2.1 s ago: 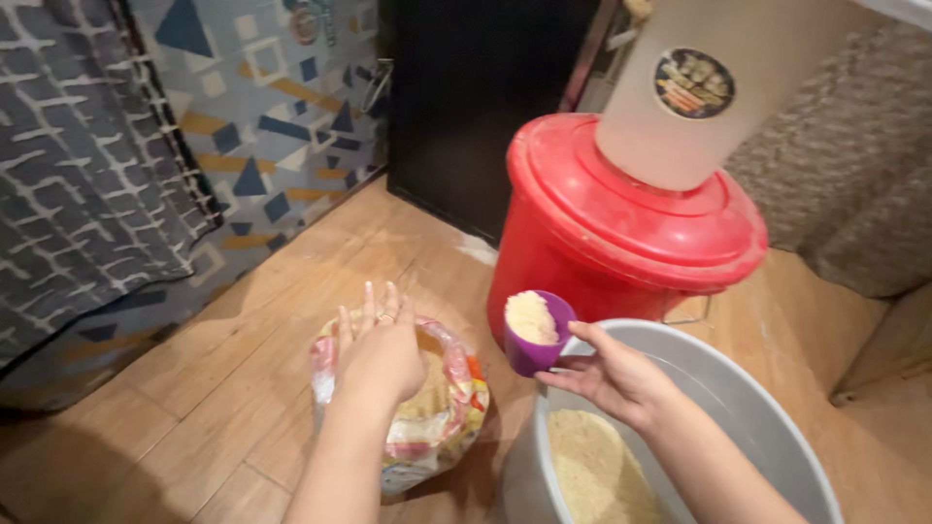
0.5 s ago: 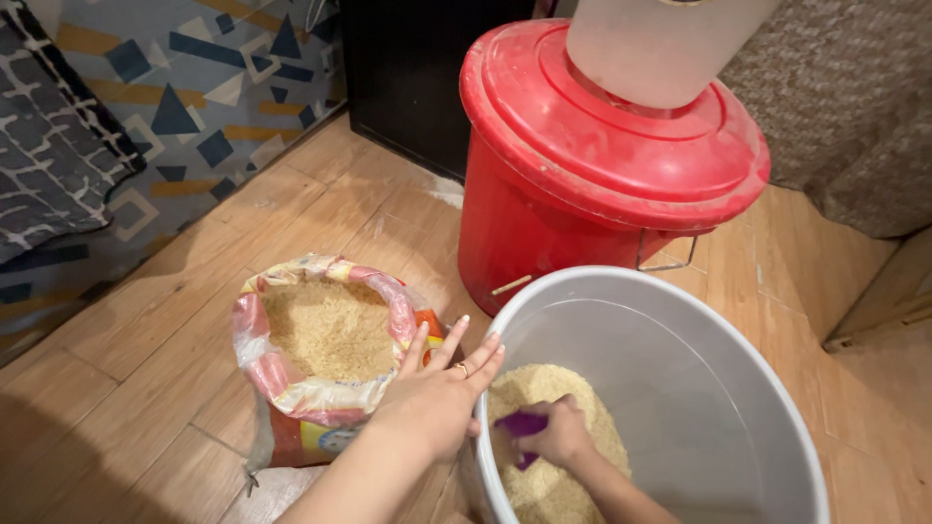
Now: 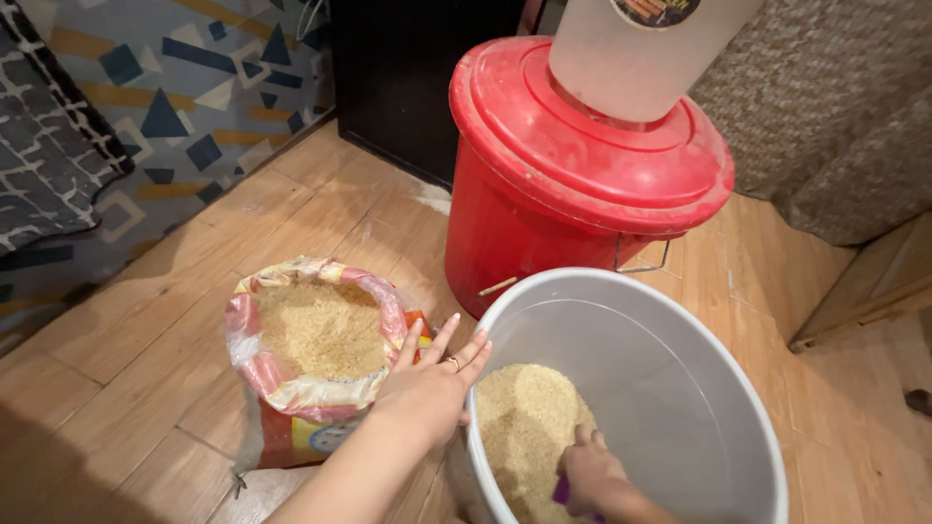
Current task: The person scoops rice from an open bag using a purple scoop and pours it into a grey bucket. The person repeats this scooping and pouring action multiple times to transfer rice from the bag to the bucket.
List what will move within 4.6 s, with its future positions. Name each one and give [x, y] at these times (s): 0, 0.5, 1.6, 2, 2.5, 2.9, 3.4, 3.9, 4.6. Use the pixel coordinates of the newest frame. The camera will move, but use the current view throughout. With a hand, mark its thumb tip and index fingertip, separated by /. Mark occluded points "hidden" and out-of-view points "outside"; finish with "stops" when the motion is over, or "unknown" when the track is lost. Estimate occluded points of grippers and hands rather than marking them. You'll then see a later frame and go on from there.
purple plastic scoop cup: [569, 493] [631, 389] [569, 412] stops
left hand: [460, 418]/[486, 346] [462, 427]/[471, 339] [262, 345]/[244, 356] [274, 360]/[271, 384] [267, 378]/[277, 395] [268, 367]/[274, 397] [293, 369]/[264, 411] [297, 400]/[308, 400] [274, 367]/[281, 367]
right hand: [574, 507]/[562, 477] [606, 428]/[602, 413] [398, 322]/[420, 327] [404, 345]/[417, 360] [426, 356]/[417, 364] [438, 342]/[403, 339] [381, 364]/[418, 389] [402, 385]/[396, 390] [388, 352]/[373, 345]

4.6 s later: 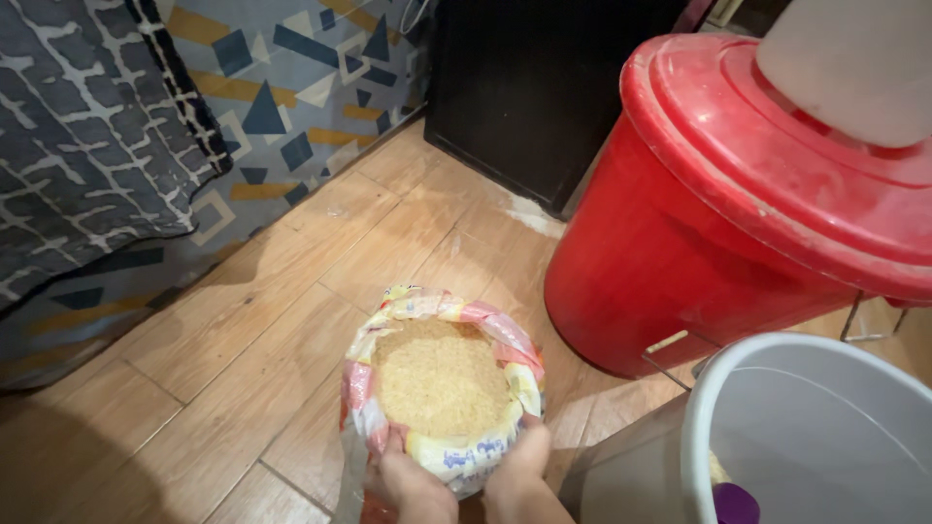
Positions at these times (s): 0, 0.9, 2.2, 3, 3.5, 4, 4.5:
printed plastic rice bag: [441, 390] [444, 409] [438, 428] [457, 431] [449, 445] [449, 452] [442, 453]
left hand: [393, 420]/[397, 416] [361, 457]/[388, 466] [361, 416]/[352, 417] [410, 392]/[418, 367] [397, 379]/[402, 384] [406, 382]/[397, 369] [381, 373]/[386, 406]
right hand: [524, 412]/[500, 397] [540, 442]/[545, 450] [492, 423]/[501, 414] [474, 387]/[477, 387] [456, 388]/[462, 380] [483, 365]/[467, 356] [460, 363]/[468, 359]

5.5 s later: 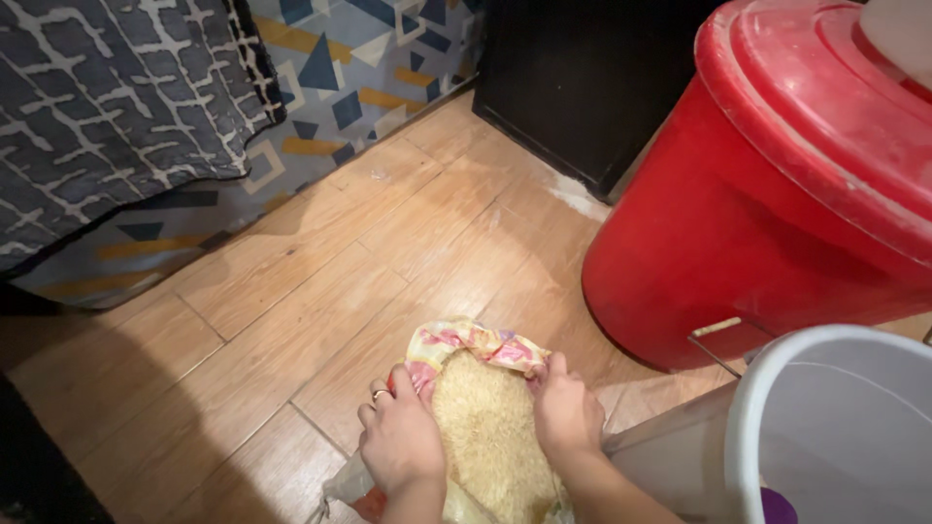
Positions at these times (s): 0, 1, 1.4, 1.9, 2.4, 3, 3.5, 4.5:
purple plastic scoop cup: [776, 508] [776, 508] [776, 508] outside outside outside [556, 435] [494, 421]
printed plastic rice bag: [481, 429] [488, 438] [505, 440] [505, 440] [505, 440] [505, 440] [502, 465] [477, 452]
left hand: [426, 388]/[401, 379] [417, 382]/[363, 343] [492, 387]/[485, 326] [609, 423]/[623, 361] [600, 456]/[603, 397] [534, 456]/[513, 388] [501, 435]/[470, 384] [476, 385]/[442, 350]
right hand: [533, 371]/[551, 368] [556, 372]/[594, 321] [778, 344]/[791, 329] outside/[751, 475] [739, 521]/[752, 489] [896, 434]/outside [566, 405]/[568, 366] [460, 448]/[493, 393]

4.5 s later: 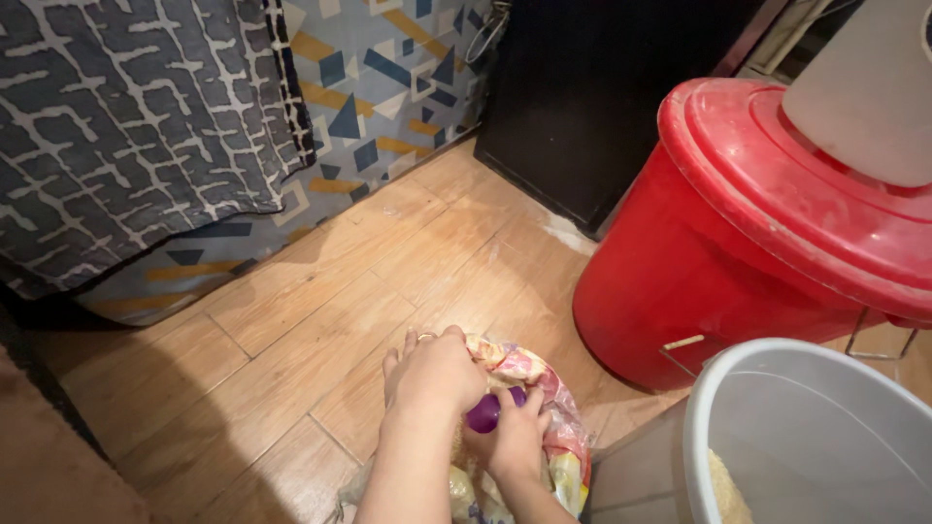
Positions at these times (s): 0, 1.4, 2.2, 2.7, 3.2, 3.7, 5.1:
purple plastic scoop cup: [494, 409] [707, 354] outside outside outside outside [508, 421]
printed plastic rice bag: [481, 434] [546, 475] [546, 475] [546, 475] [546, 475] [546, 475] [484, 440]
left hand: [481, 365]/[455, 342] [560, 357]/[534, 279] [868, 501]/[845, 419] [843, 497]/[822, 433] [843, 500]/[821, 430] [789, 461]/[773, 394] [473, 396]/[454, 342]
right hand: [465, 433]/[493, 390] [732, 332]/[683, 324] outside [915, 510]/outside outside [921, 470]/outside [488, 449]/[515, 390]

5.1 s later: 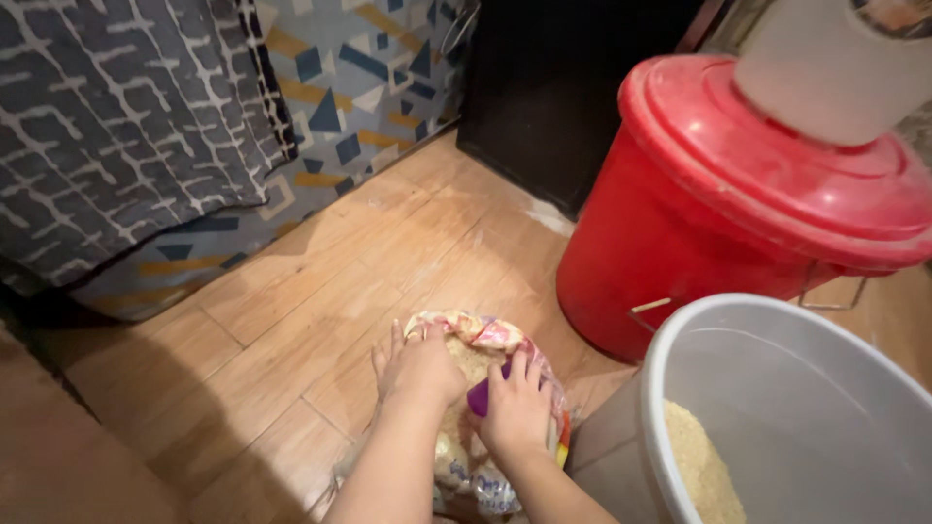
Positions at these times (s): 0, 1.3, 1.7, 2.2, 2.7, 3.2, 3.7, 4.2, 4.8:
purple plastic scoop cup: [489, 392] [471, 408] [476, 402] [497, 363] [612, 301] [812, 345] [824, 379] [825, 379] [817, 374]
printed plastic rice bag: [466, 410] [472, 423] [486, 428] [502, 438] stops
left hand: [452, 368]/[433, 320] [447, 350]/[434, 318] [467, 348]/[437, 309] [471, 323]/[449, 282] [505, 316]/[483, 257] [667, 364]/[650, 300] [725, 419]/[719, 355] [713, 406]/[706, 347] [709, 408]/[705, 346]
right hand: [472, 420]/[495, 362] [473, 393]/[482, 394] [484, 387]/[486, 389] [516, 346]/[511, 349] [661, 289]/[632, 298] [880, 341]/[850, 335] [840, 365]/[864, 373] [803, 371]/[855, 367] [784, 383]/[838, 354]

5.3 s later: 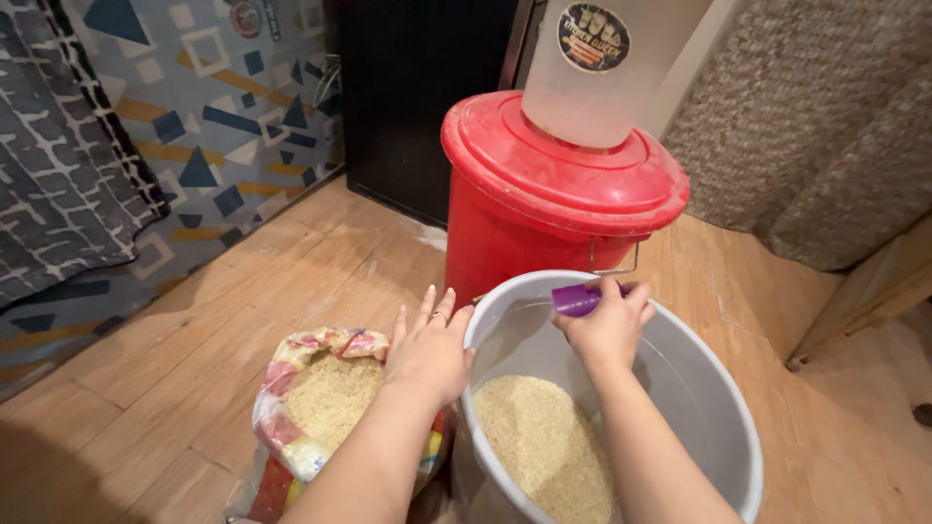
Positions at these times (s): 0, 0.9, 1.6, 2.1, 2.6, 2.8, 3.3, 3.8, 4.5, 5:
purple plastic scoop cup: [581, 300] [384, 306] [333, 384] [336, 396] [335, 404] [333, 391] [351, 335] [492, 286] [631, 369] [642, 352]
printed plastic rice bag: [332, 412] [332, 412] [326, 419] [332, 412] [340, 413] [338, 413] [338, 431] stops
left hand: [470, 353]/[469, 306] [300, 363]/[301, 327] [272, 390]/[271, 363] [292, 406]/[274, 368] [280, 420]/[271, 365] [273, 387]/[270, 349] [302, 351]/[281, 308] [374, 339]/[366, 281] [487, 392]/[500, 338] [485, 389]/[497, 337]
right hand: [556, 321]/[590, 291] [365, 321]/[406, 281] [318, 411]/[330, 370] [310, 412]/[344, 382] [339, 389]/[351, 389] [345, 376]/[349, 377] [370, 317]/[370, 328] [524, 269]/[517, 281] [627, 362]/[656, 351] [624, 380]/[640, 344]

